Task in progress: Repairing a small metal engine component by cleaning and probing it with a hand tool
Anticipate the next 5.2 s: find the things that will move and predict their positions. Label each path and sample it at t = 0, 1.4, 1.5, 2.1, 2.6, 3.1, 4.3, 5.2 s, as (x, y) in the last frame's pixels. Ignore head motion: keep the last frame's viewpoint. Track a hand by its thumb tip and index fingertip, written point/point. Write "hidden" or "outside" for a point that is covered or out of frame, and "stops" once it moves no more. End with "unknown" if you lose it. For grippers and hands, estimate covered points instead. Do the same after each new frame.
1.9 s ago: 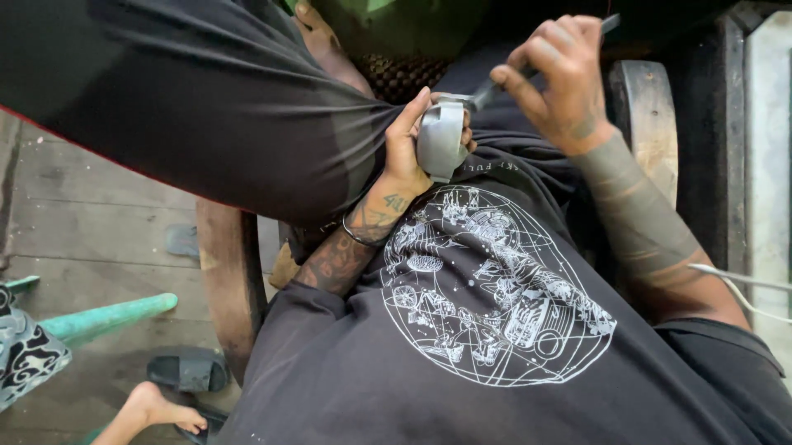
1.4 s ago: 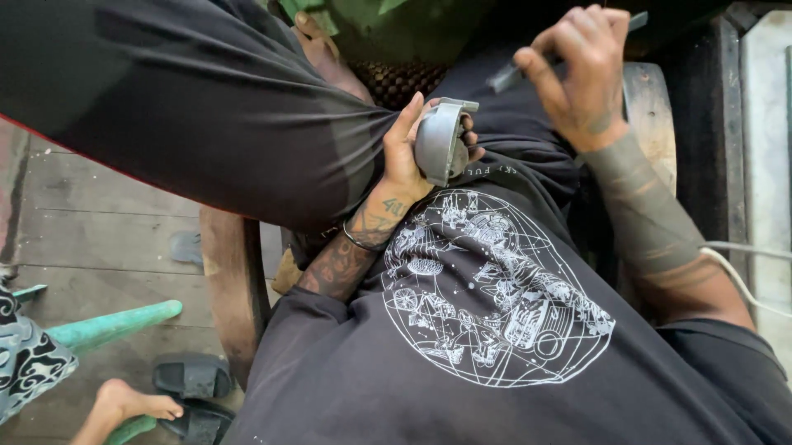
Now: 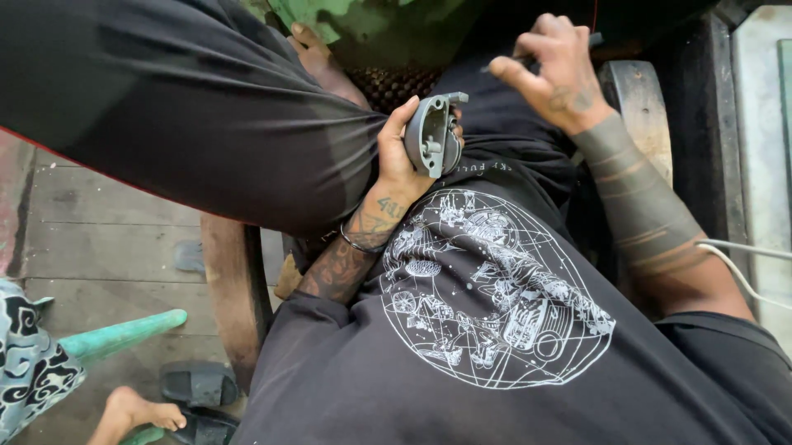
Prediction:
long dark metal hand tool: (542, 54) (535, 61) (543, 54) (537, 59) (528, 66) (542, 61) (534, 67) (530, 78)
right hand: (492, 67)/(516, 68) (471, 97)/(508, 74) (484, 87)/(523, 70) (470, 107)/(515, 78) (465, 108)/(504, 83) (474, 102)/(518, 76) (483, 95)/(511, 78) (478, 109)/(509, 94)

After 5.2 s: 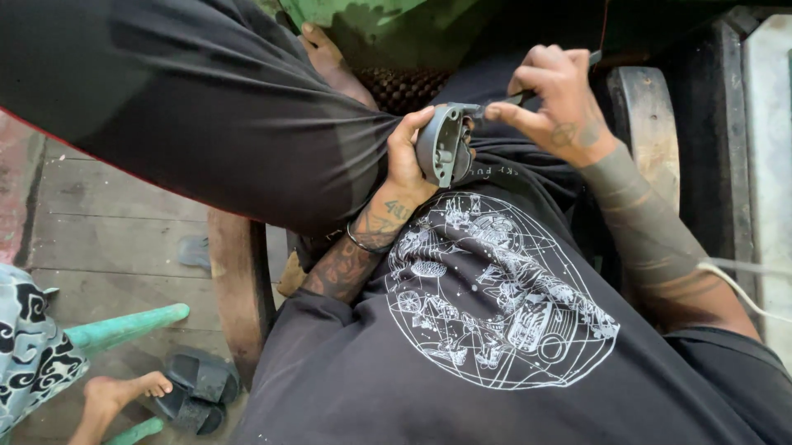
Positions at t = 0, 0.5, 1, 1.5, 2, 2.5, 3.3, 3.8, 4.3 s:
long dark metal hand tool: (538, 87) (552, 76) (535, 93) (542, 86) (532, 88) (535, 81) (496, 118) (502, 108) (522, 94)
left hand: (430, 108)/(458, 117) (430, 109)/(461, 115) (429, 106)/(455, 122) (429, 107)/(453, 118) (438, 109)/(447, 117) (439, 109)/(456, 121) (440, 106)/(453, 119) (441, 107)/(454, 121) (448, 114)/(455, 123)
right hand: (485, 115)/(517, 101) (502, 84)/(529, 91) (480, 109)/(510, 105) (478, 106)/(520, 100) (462, 124)/(503, 99) (466, 126)/(502, 97) (447, 183)/(478, 148) (447, 174)/(477, 132) (462, 152)/(484, 106)

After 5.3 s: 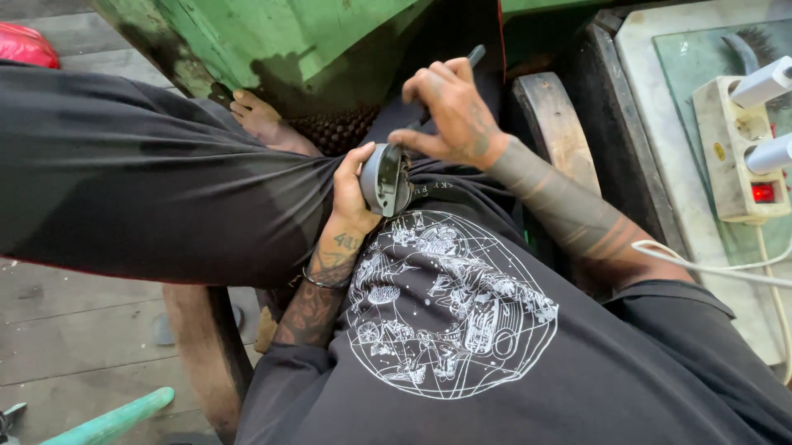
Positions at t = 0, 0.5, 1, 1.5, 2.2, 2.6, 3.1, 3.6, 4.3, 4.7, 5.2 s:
gray metal carburetor bowl: (386, 179) (388, 180) (391, 177) (394, 176) (392, 169) (396, 166) (412, 162) (399, 162) stops
long dark metal hand tool: (442, 100) (432, 110) (439, 102) (435, 110) (405, 119) (437, 114) (412, 162) (416, 144) (421, 133) (415, 137) (423, 116)
left hand: (372, 145)/(395, 159) (376, 143)/(381, 155) (378, 140)/(392, 155) (385, 139)/(401, 150) (381, 138)/(399, 145) (377, 132)/(395, 139) (388, 126)/(401, 133) (379, 129)/(399, 137) stops
right hand: (388, 141)/(409, 102) (388, 164)/(407, 121) (392, 136)/(416, 99) (393, 156)/(402, 112) (359, 154)/(352, 84) (392, 152)/(394, 108) (391, 234)/(380, 165) (387, 219)/(398, 154) (388, 205)/(408, 149) (386, 213)/(402, 154) (387, 187)/(414, 128)

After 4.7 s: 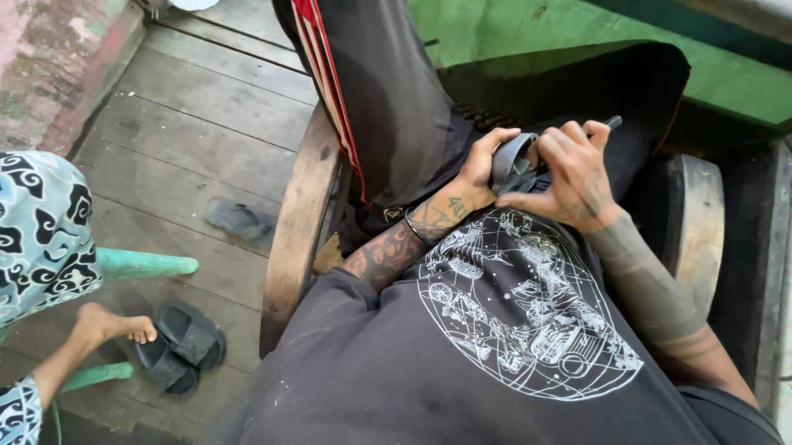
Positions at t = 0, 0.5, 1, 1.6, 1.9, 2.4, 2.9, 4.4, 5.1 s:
gray metal carburetor bowl: (515, 164) (516, 168) (515, 168) (519, 171) (520, 172) (524, 175) (523, 182) (523, 178) (523, 174)
long dark metal hand tool: (562, 156) (580, 141) (566, 153) (587, 145) (598, 144) (580, 154) (605, 135) (612, 125) (601, 130)
left hand: (518, 130)/(528, 144) (517, 131)/(532, 150) (519, 130)/(523, 146) (522, 133)/(526, 153) (522, 135)/(530, 150) (527, 137)/(528, 154) (529, 145)/(530, 161) (528, 139)/(539, 158) (526, 136)/(530, 153)
right hand: (495, 208)/(538, 166) (510, 187)/(560, 148) (500, 209)/(549, 167) (523, 189)/(565, 148) (535, 178)/(579, 141) (517, 205)/(558, 159) (545, 164)/(584, 130) (552, 168)/(592, 127) (535, 182)/(581, 142)

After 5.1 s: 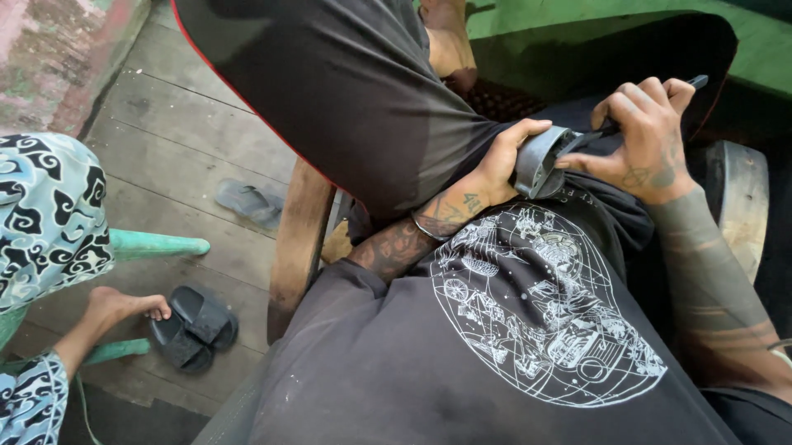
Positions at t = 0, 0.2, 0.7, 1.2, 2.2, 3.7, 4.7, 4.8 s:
long dark metal hand tool: (632, 116) (634, 115) (633, 118) (614, 134) (571, 169) (639, 118) (606, 136) (623, 131)
left hand: (547, 121)/(551, 140) (548, 121)/(553, 140) (548, 120)/(552, 141) (551, 123)/(549, 145) (540, 114)/(535, 132) (538, 123)/(543, 137) (555, 136)/(565, 144) (555, 134)/(559, 142)
right hand: (556, 171)/(608, 128) (554, 172)/(608, 128) (552, 172)/(602, 130) (543, 191)/(587, 145) (504, 232)/(543, 181) (567, 140)/(614, 117) (536, 185)/(578, 148) (551, 174)/(592, 137)

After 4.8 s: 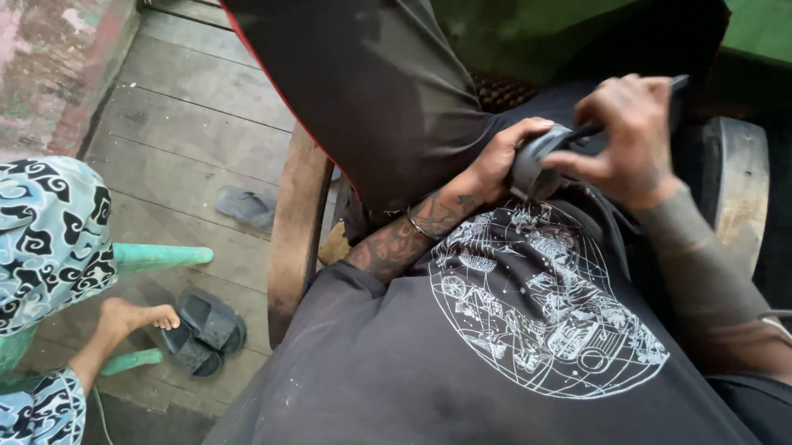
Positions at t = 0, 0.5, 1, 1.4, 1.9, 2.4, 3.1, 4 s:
gray metal carburetor bowl: (538, 163) (531, 155) (531, 159) (529, 154) (529, 153) (524, 151) (530, 155) (539, 155)
long dark metal hand tool: (613, 117) (623, 109) (638, 103) (614, 115) (635, 109) (644, 112) (641, 122) (633, 145)
left hand: (546, 124)/(550, 132) (535, 112)/(539, 132) (536, 115)/(550, 128) (531, 110)/(544, 132) (528, 111)/(536, 124) (522, 111)/(536, 130) (528, 119)/(542, 119) (544, 117)/(550, 120)
right hand: (542, 166)/(582, 125) (539, 164)/(589, 121) (560, 146)/(611, 106) (533, 172)/(582, 125) (549, 146)/(603, 117) (554, 146)/(600, 120) (547, 139)/(591, 123) (585, 159)/(564, 151)

